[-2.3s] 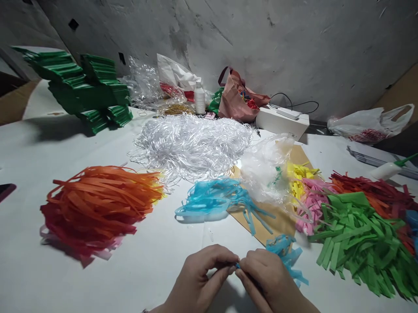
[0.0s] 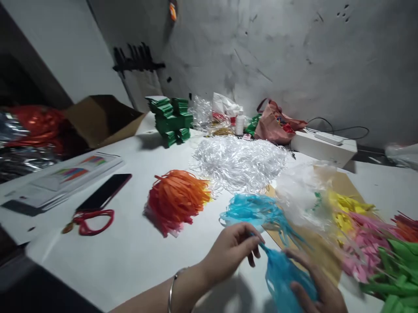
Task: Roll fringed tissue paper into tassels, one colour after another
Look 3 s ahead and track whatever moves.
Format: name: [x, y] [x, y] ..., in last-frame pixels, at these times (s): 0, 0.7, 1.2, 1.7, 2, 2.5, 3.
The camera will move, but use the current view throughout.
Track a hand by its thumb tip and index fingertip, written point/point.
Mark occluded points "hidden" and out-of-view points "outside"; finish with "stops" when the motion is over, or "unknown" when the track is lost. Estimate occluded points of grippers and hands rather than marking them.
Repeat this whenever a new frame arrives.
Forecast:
light blue tissue tassel: [287, 276] [171, 180] stops
light blue fringed tissue sheet: [255, 213] [255, 213] [254, 211] [253, 209] [252, 208] [275, 250] [286, 263]
left hand: [263, 241]/[260, 245] [221, 219]/[224, 204] [249, 231]/[259, 219] [247, 232]/[252, 231] [245, 225]/[250, 230] [248, 248]/[251, 233] unknown

